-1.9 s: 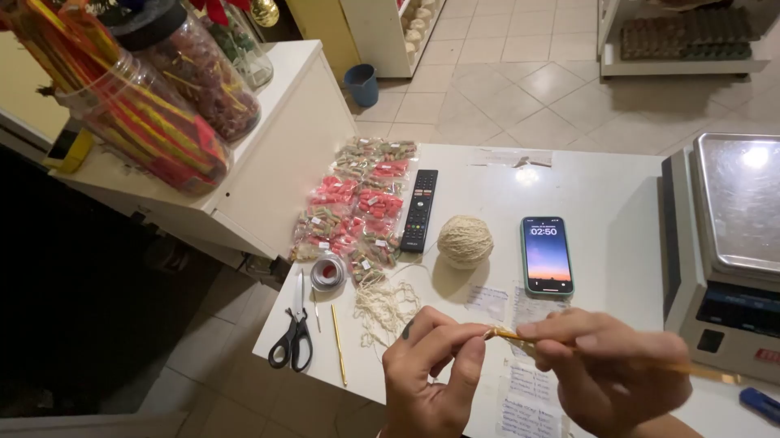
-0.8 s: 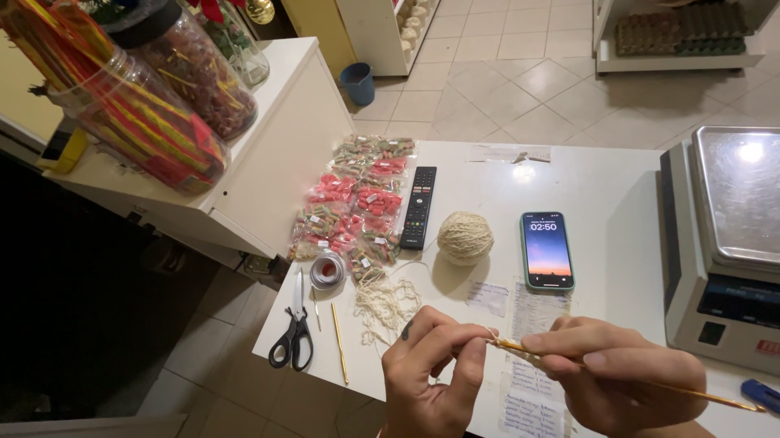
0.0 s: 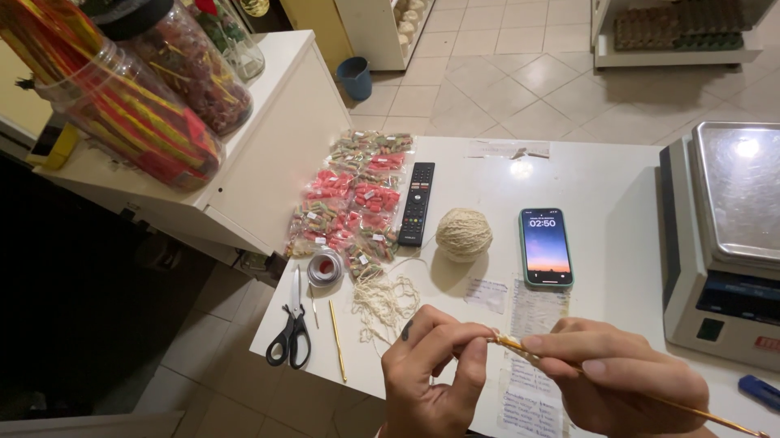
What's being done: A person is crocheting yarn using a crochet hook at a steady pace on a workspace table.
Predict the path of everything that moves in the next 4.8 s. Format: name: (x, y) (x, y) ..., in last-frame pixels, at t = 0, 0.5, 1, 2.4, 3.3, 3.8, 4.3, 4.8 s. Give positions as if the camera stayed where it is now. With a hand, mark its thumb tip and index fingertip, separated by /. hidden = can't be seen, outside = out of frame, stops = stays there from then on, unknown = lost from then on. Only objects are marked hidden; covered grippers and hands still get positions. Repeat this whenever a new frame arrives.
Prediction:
gold crochet hook: (624, 387) (612, 391) (565, 396) (589, 289) (573, 360) (538, 319) (579, 304) (527, 303)
cream crocheted yarn strip: (512, 346) (507, 343) (498, 332) (537, 329) (509, 335) (509, 345) (494, 358) (496, 334)
left hand: (482, 341)/(491, 331) (481, 337)/(489, 329) (474, 328)/(483, 318) (485, 341)/(490, 333) (487, 338)/(482, 329) (486, 340)/(488, 328) (481, 346)/(482, 346) (486, 336)/(479, 327)
right hand: (538, 376)/(600, 371) (535, 374)/(593, 372) (523, 378)/(516, 338) (581, 287)/(593, 287) (525, 362)/(561, 355) (527, 323)/(543, 319) (564, 312)/(578, 306) (529, 303)/(537, 305)

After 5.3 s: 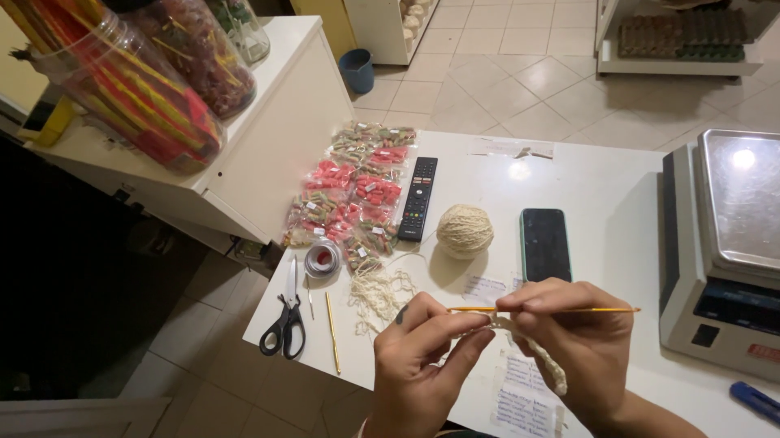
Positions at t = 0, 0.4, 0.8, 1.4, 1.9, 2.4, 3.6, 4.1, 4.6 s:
gold crochet hook: (544, 310) (594, 307) (612, 331) (531, 375) (544, 304) (591, 298) (541, 308) (583, 301) (512, 319)
cream crocheted yarn strip: (536, 349) (516, 338) (512, 333) (494, 321) (517, 340) (501, 339) (492, 331) (489, 364) (506, 344)
left hand: (488, 330)/(485, 315) (489, 335)/(484, 325) (493, 332)/(488, 319) (485, 329)/(482, 324) (489, 338)/(487, 317) (487, 340)/(490, 330) (494, 334)/(487, 333) (491, 351)/(486, 348) (499, 333)/(489, 328)
right hand: (520, 315)/(528, 313) (580, 318)/(593, 305) (585, 333)/(627, 326) (523, 381)/(515, 353) (545, 306)/(549, 301) (572, 301)/(596, 293) (541, 308)/(556, 306) (576, 304)/(592, 296) (519, 323)/(520, 320)

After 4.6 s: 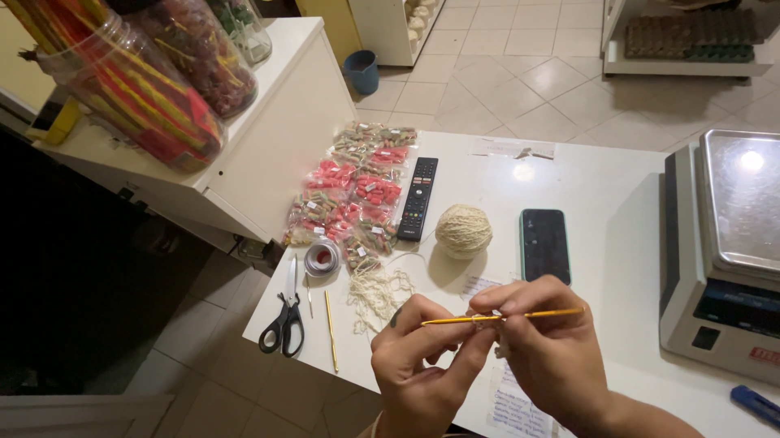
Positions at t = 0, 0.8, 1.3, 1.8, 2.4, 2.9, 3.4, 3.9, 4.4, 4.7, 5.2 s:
gold crochet hook: (505, 316) (597, 309) (610, 339) (525, 366) (551, 286) (548, 292) (578, 356) (542, 314) (561, 302) (567, 302) (497, 319)
cream crocheted yarn strip: (497, 341) (488, 329) (499, 331) (493, 315) (496, 310) (526, 335) (507, 337) (499, 345) (485, 359) (486, 367) (493, 339)
left hand: (491, 330)/(481, 325) (472, 329)/(483, 317) (476, 328)/(482, 309) (475, 317)/(475, 307) (472, 327)/(478, 313) (477, 325)/(473, 317) (481, 315)/(469, 309) (484, 336)/(478, 335) (469, 347)/(467, 344) (470, 352)/(472, 353) (477, 335)/(471, 323)
right hand: (512, 320)/(513, 317) (584, 314)/(597, 302) (578, 334)/(606, 334) (520, 384)/(530, 367) (547, 289)/(559, 282) (543, 294)/(554, 288) (545, 349)/(573, 349) (536, 314)/(548, 309) (552, 306)/(567, 301) (563, 305)/(572, 298) (494, 325)/(502, 318)

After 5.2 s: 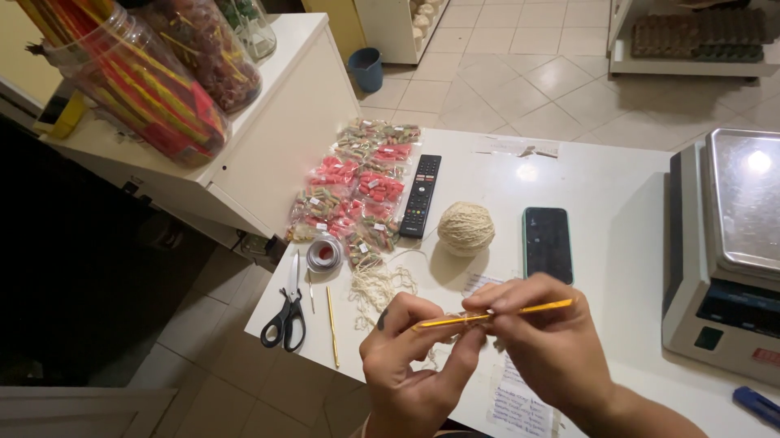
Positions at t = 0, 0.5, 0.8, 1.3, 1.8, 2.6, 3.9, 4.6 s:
gold crochet hook: (497, 314) (535, 305) (572, 310) (595, 329) (526, 377) (531, 292) (509, 310) (556, 301)
cream crocheted yarn strip: (494, 333) (499, 320) (500, 346) (484, 325) (475, 312) (495, 326) (481, 317) (454, 344)
left hand: (478, 329)/(472, 317) (465, 330)/(473, 325) (462, 326)/(475, 319) (463, 325)/(475, 311) (456, 314)/(462, 295) (466, 328)/(470, 317) (473, 320)/(466, 309) (457, 333)/(457, 334)
right hand: (495, 320)/(503, 313) (536, 312)/(537, 304) (563, 316)/(581, 310) (564, 329)/(592, 323) (517, 381)/(526, 376) (529, 292)/(542, 288) (509, 315)/(523, 310) (544, 305)/(564, 299)

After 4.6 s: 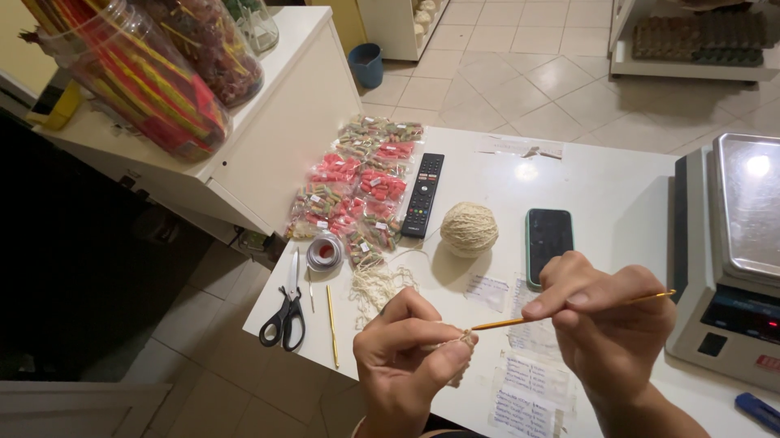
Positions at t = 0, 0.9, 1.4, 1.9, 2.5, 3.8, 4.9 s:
gold crochet hook: (572, 311) (518, 319) (588, 313) (602, 338) (525, 379) (543, 291) (530, 341)
cream crocheted yarn strip: (464, 353) (495, 325) (486, 333) (491, 337) (480, 310) (498, 336) (488, 318)
left hand: (467, 341)/(467, 342) (471, 334)/(480, 322) (460, 328)/(480, 313) (461, 327)/(479, 309) (453, 319)/(470, 292) (466, 339)/(477, 320) (484, 321)/(481, 310)
right hand: (559, 315)/(581, 310) (516, 330)/(525, 324) (578, 310)/(600, 309) (579, 330)/(608, 333) (514, 393)/(518, 398) (545, 287)/(556, 287) (504, 347)/(516, 347)

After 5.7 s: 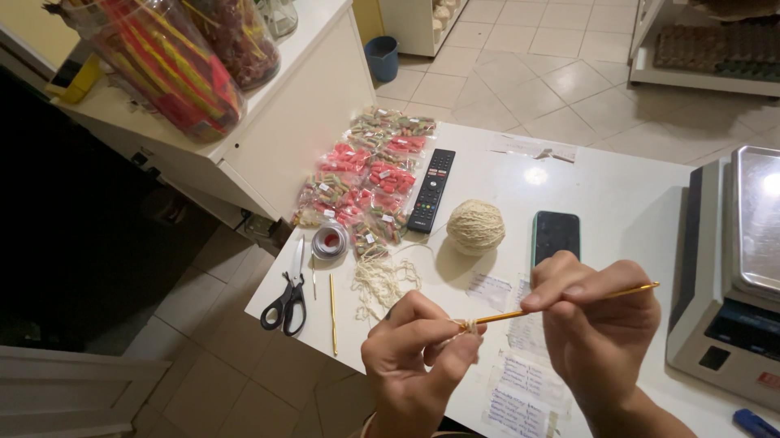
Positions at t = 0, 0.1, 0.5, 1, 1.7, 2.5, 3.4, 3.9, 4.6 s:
gold crochet hook: (559, 305) (566, 303) (531, 299) (498, 318) (583, 306) (605, 351) (587, 321) (602, 340) (544, 385)
cream crocheted yarn strip: (472, 338) (470, 353) (470, 342) (478, 328) (479, 329) (482, 333) (494, 337) (490, 332) (484, 323)
left hand: (478, 333)/(467, 341) (472, 337)/(472, 338) (474, 339)/(471, 335) (484, 331)/(479, 320) (458, 323)/(476, 307) (464, 328)/(480, 308) (467, 333)/(487, 310) (468, 330)/(486, 306) (465, 326)/(484, 302)
right hand: (560, 306)/(577, 301) (564, 307)/(582, 300) (540, 288)/(550, 290) (501, 326)/(512, 321) (578, 308)/(597, 299) (584, 338)/(609, 344) (585, 322)/(604, 315) (587, 329)/(613, 333) (540, 385)/(548, 391)

